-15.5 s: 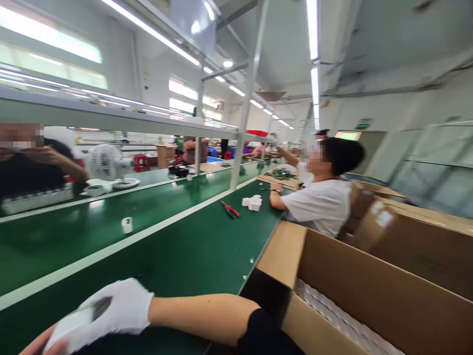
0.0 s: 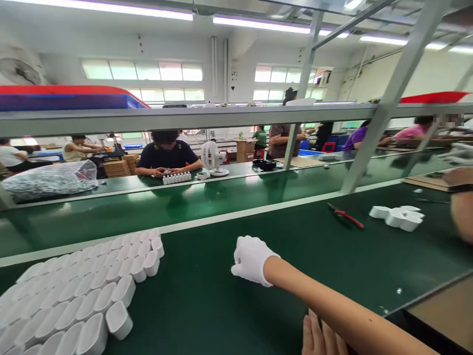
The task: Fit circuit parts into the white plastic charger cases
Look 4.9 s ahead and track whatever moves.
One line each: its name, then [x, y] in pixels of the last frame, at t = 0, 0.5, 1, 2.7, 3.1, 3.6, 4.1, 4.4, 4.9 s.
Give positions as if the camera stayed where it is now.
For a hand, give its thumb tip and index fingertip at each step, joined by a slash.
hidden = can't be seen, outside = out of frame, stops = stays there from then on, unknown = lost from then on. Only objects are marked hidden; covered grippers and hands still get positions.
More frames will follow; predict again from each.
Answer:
thin black hand tool: hidden [268, 275] hidden hidden [242, 261] [240, 259] [261, 259] [256, 260] [255, 255]
right hand: [233, 266]/[240, 267] [228, 275]/[233, 275] [267, 247]/[264, 248] [257, 258]/[248, 265] [257, 254]/[247, 258] [251, 257]/[241, 260] [288, 230]/[289, 234] [293, 229]/[294, 234] [295, 231]/[295, 236]

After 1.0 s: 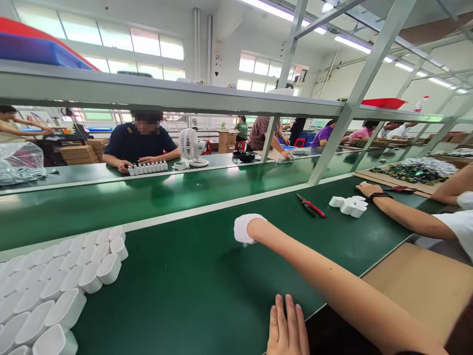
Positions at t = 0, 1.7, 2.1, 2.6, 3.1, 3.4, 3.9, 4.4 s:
thin black hand tool: hidden hidden [217, 253] [215, 251] [236, 250] [231, 251] [230, 247] [229, 245]
left hand: [295, 332]/[295, 304] [305, 345]/[301, 314] [303, 347]/[299, 313] [304, 349]/[300, 316] [299, 345]/[299, 310] [298, 344]/[299, 310] [299, 344]/[299, 309] [302, 345]/[300, 311]
right hand: [241, 239]/[239, 240] [231, 252]/[222, 259] [231, 247]/[222, 251] [225, 250]/[215, 254] [262, 221]/[263, 224] [267, 220]/[267, 224] [268, 222]/[268, 226] [244, 224]/[235, 226]

